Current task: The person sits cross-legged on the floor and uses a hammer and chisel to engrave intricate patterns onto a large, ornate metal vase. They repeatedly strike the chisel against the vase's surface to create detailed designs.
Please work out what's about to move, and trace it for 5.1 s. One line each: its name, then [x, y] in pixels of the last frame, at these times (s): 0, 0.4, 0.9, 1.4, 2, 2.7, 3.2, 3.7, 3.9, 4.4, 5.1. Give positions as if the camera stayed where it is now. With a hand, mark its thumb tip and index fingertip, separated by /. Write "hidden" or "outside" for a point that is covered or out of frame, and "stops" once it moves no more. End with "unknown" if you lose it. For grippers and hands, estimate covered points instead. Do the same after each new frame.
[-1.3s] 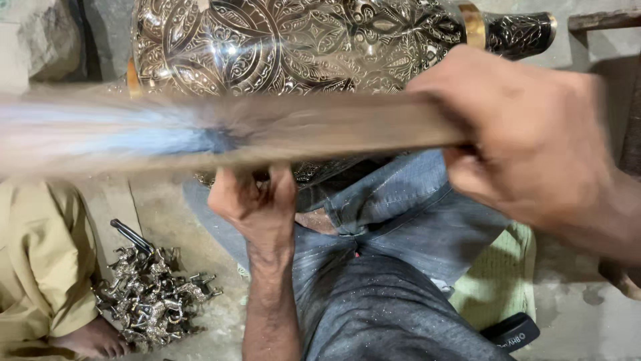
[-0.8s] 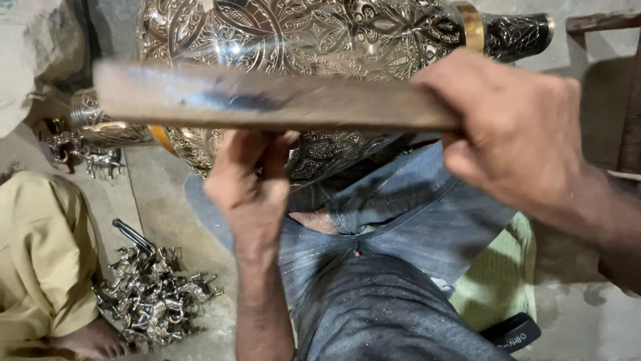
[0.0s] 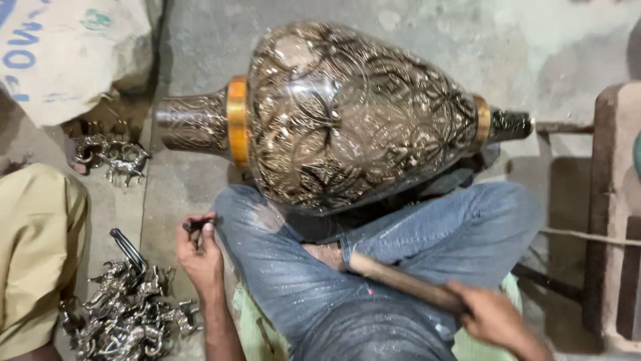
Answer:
flat wooden mallet stick: [413, 286] [376, 265] [376, 265] [376, 265] [376, 265] [376, 265] [376, 265] [427, 270] [446, 245] [426, 214] [426, 184]
small steel chisel: [198, 224] [161, 164] [171, 128] hidden hidden [152, 132] [113, 126] [321, 133] [344, 135] [363, 144] [346, 150]
left hand: [208, 229]/[202, 222] [164, 148]/[162, 158] [141, 116]/[185, 119] [149, 116]/[174, 116] [153, 118]/[180, 116] [157, 118]/[167, 119] [119, 131]/[108, 114] [323, 152]/[328, 119] [340, 141]/[356, 122] [346, 156]/[368, 131] [346, 158]/[345, 144]
right hand: [466, 318]/[446, 283] [487, 224]/[482, 211] [540, 102]/[515, 107] [535, 110]/[524, 101] [539, 110]/[524, 107] [532, 117]/[517, 105] [450, 293]/[437, 274] [435, 311]/[434, 301] [447, 284]/[459, 259] [447, 250]/[461, 238] [467, 234]/[477, 205]

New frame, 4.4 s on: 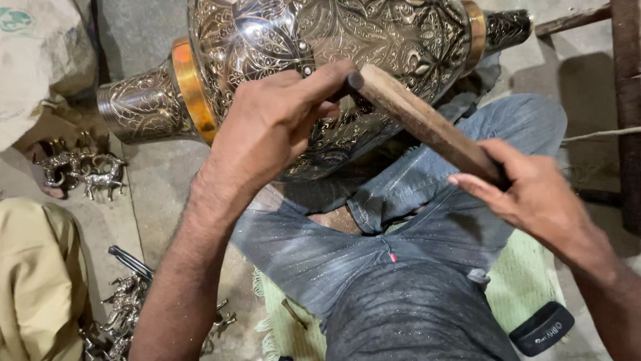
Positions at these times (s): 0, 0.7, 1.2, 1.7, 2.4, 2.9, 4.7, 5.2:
flat wooden mallet stick: [436, 130] [427, 100] [415, 89] [379, 87] [379, 91] [472, 79] hidden hidden
small steel chisel: [346, 87] [328, 97] [323, 100] [312, 104] [321, 102] [328, 100] [291, 106] [282, 129]
left hand: [331, 107]/[348, 69] [330, 107]/[325, 89] [317, 112]/[315, 89] [311, 109]/[307, 102] [315, 111]/[323, 95] [308, 110]/[328, 85] [308, 107]/[293, 85] [304, 104]/[289, 89]
right hand: [461, 187]/[473, 171] [481, 162]/[487, 127] [479, 143]/[486, 107] [461, 135]/[470, 109] [456, 129]/[463, 107] [465, 120]/[467, 86] unknown

